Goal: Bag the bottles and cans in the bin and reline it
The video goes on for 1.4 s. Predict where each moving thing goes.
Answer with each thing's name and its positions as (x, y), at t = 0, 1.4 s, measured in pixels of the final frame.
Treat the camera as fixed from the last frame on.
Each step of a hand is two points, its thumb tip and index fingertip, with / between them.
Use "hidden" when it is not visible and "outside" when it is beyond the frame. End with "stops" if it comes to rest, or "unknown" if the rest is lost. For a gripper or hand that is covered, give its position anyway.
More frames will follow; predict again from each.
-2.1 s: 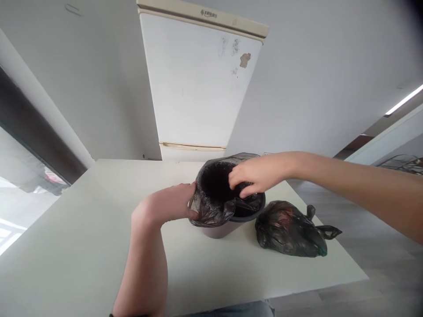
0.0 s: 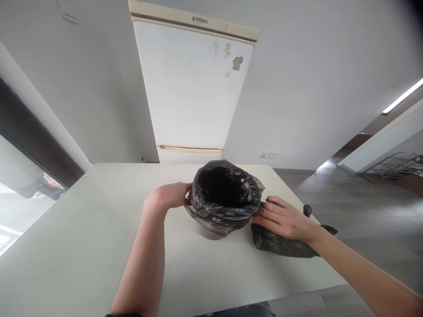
left hand: (189, 206)/(194, 199) (197, 225)/(204, 223)
right hand: (263, 222)/(253, 223) (223, 157)/(222, 157)

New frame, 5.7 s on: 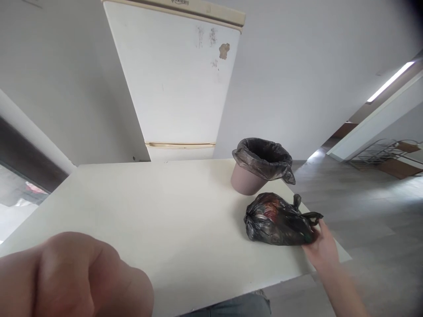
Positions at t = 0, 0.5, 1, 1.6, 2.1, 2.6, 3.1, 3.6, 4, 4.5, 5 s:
black plastic bag with handles: hidden (251, 219) (192, 213) (209, 194) (207, 195) (207, 196) (202, 190) (204, 194) (204, 206) (196, 206) (195, 209)

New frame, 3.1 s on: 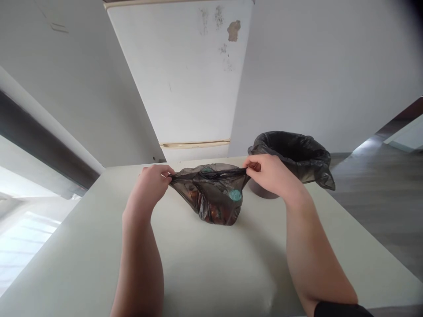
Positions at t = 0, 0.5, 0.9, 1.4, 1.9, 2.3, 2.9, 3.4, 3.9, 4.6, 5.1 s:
black plastic bag with handles: (213, 192) (215, 197) (216, 211) (207, 209) (206, 213) (205, 217) (205, 215) (201, 217) (197, 220) stops
orange soda can: hidden hidden hidden hidden hidden hidden hidden (211, 210) (209, 184) (144, 202) (148, 204)
left hand: (169, 179)/(175, 178) (197, 190)/(200, 186) (198, 208)/(204, 215) (191, 224)/(198, 226) (184, 208)/(173, 212) (188, 208)/(191, 203) (186, 207)/(191, 201) (185, 203)/(194, 197) (199, 204)/(203, 176) (154, 206)/(143, 202) (158, 212)/(143, 202)
right hand: (249, 172)/(244, 173) (241, 173)/(239, 169) (233, 184)/(211, 188) (223, 214)/(221, 223) (234, 232)/(240, 235) (216, 209)/(221, 219) (209, 233)/(207, 236) (218, 216)/(198, 204) (217, 196)/(211, 163) (197, 205)/(196, 205) (190, 206)/(189, 194)

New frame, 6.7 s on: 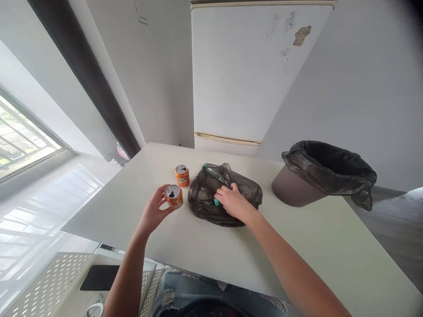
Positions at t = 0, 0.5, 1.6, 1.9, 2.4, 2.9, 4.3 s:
clear bottle with teal cap: (226, 200) (245, 185) (138, 194) (140, 188) (144, 189) stops
clear bottle with teal cap: (216, 173) (216, 173) (216, 173) (216, 173) (220, 172) (223, 174) (218, 156)
left hand: (177, 204)/(171, 188) (177, 203)/(171, 188) (155, 203)/(134, 191) (150, 191)/(134, 187) (154, 192)/(139, 188) (156, 194)/(135, 187) (188, 217)/(190, 218)
right hand: (230, 201)/(222, 204) (252, 180)/(254, 171) (231, 189)/(226, 188) (232, 196)/(232, 202) (227, 178)/(224, 174) (229, 185)/(227, 170) (209, 169)/(214, 148)

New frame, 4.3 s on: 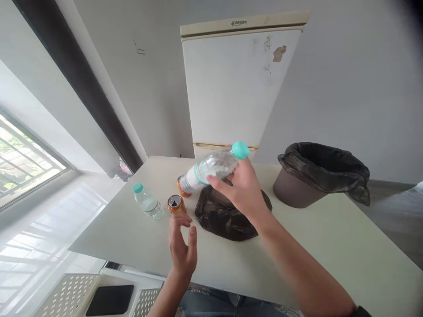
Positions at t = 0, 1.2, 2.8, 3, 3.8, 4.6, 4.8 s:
black plastic bag with handles: (229, 211) (229, 211) (265, 280) (266, 273) (265, 265) (274, 278) (272, 262)
clear bottle with teal cap: (213, 167) (164, 182) stops
left hand: (193, 226)/(194, 227) (205, 237)/(203, 249) (233, 242)/(230, 239) (220, 236)/(220, 223) (199, 228)/(196, 225) (203, 239)/(201, 235) (195, 238)/(190, 229)
right hand: (208, 179)/(211, 160) (176, 181)/(176, 169) (278, 259)/(276, 250) (294, 244)/(289, 244) (310, 245)/(303, 246) (310, 249)/(304, 245) (320, 248)/(319, 242)

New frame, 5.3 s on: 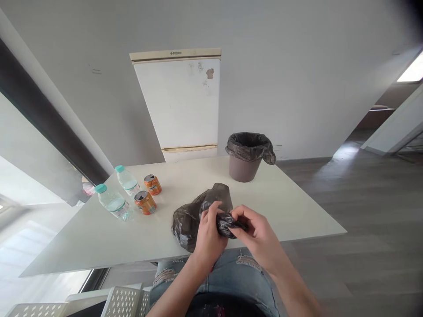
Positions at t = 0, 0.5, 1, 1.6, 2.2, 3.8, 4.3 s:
black plastic bag with handles: (202, 217) (230, 209) (208, 214) (220, 215) (263, 212) (242, 206) (219, 214)
left hand: (222, 226)/(228, 207) (176, 219)/(181, 209) (247, 218)/(241, 196) (246, 220)/(240, 204) (243, 219)/(241, 203) (204, 224)/(204, 211) (199, 226)/(203, 215)
right hand: (231, 225)/(235, 226) (274, 196)/(279, 198) (250, 203)/(250, 205) (264, 207)/(259, 212) (305, 205)/(300, 208) (250, 199)/(255, 195) (239, 209)/(230, 196)

